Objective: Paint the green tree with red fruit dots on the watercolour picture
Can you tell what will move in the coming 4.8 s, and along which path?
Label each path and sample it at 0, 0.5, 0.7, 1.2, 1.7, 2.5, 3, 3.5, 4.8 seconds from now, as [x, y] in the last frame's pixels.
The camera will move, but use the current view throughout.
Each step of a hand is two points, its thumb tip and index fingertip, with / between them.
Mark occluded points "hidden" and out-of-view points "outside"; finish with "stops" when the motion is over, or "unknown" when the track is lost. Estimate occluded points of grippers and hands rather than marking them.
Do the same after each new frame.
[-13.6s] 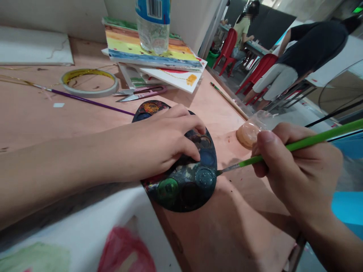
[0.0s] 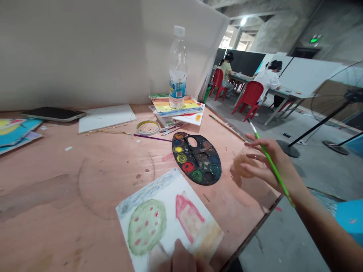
green-handled paintbrush: [271, 162] [255, 204] [273, 201] [319, 179] [265, 162] [275, 174] [272, 167] [261, 167] [325, 159]
small clear plastic cup: [245, 165] [232, 202] [238, 203] [239, 197] [237, 195] stops
right hand: [241, 161]/[251, 147] [225, 210]/[226, 186] [244, 202]/[240, 182] [259, 191]/[259, 199] [244, 162]/[263, 179] [258, 160]/[262, 196] [255, 150]/[260, 183] [244, 150]/[248, 186] [341, 97]/[346, 157]

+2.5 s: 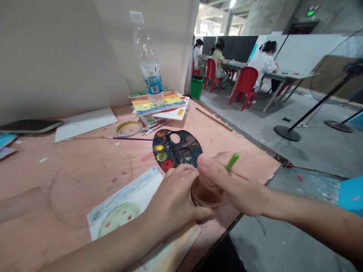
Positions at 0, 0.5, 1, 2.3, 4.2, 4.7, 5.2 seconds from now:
green-handled paintbrush: [226, 172] [223, 164] [212, 166] [279, 149] [239, 169] [240, 162] [243, 178]
right hand: [195, 160]/[220, 196] [196, 148]/[218, 182] [183, 149]/[205, 186] [285, 71]/[303, 145] [202, 170]/[231, 191] [209, 160]/[231, 183] [209, 176]/[230, 200]

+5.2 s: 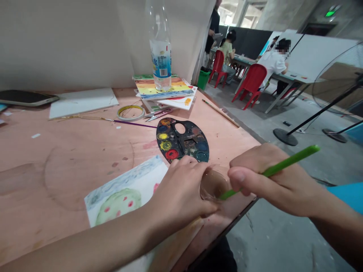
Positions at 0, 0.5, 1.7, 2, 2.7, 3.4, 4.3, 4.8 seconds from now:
green-handled paintbrush: [267, 173] [260, 161] [263, 169] [273, 154] [311, 140] [312, 149] [78, 105] [82, 114]
small clear plastic cup: [216, 185] [216, 185] [216, 185] [216, 185] [217, 185] [217, 186] [118, 145] [123, 149]
left hand: [216, 203]/[210, 184] [216, 204]/[212, 184] [214, 205]/[213, 184] [216, 209]/[211, 181] [216, 208]/[212, 177] [218, 212]/[212, 178] [125, 158]/[118, 140] [127, 166]/[125, 140]
right hand: [226, 168]/[246, 195] [221, 155]/[245, 184] [221, 163]/[244, 189] [237, 145]/[252, 178] [309, 103]/[300, 135] [309, 103]/[296, 145] [46, 81]/[88, 108] [50, 108]/[89, 127]

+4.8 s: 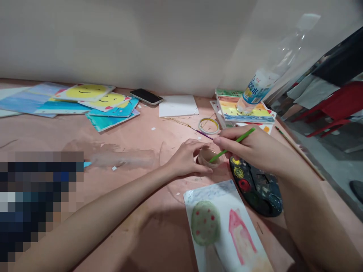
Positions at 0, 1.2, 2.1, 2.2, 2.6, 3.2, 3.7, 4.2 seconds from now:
green-handled paintbrush: [231, 146] [234, 139] [232, 141] [235, 141] [231, 141] [240, 139] [247, 136] [248, 131]
right hand: [215, 136]/[227, 153] [216, 129]/[232, 147] [210, 136]/[225, 154] [215, 135]/[228, 153] [210, 137]/[226, 154] [220, 134]/[236, 154] [223, 136]/[237, 155] [224, 130]/[231, 146]

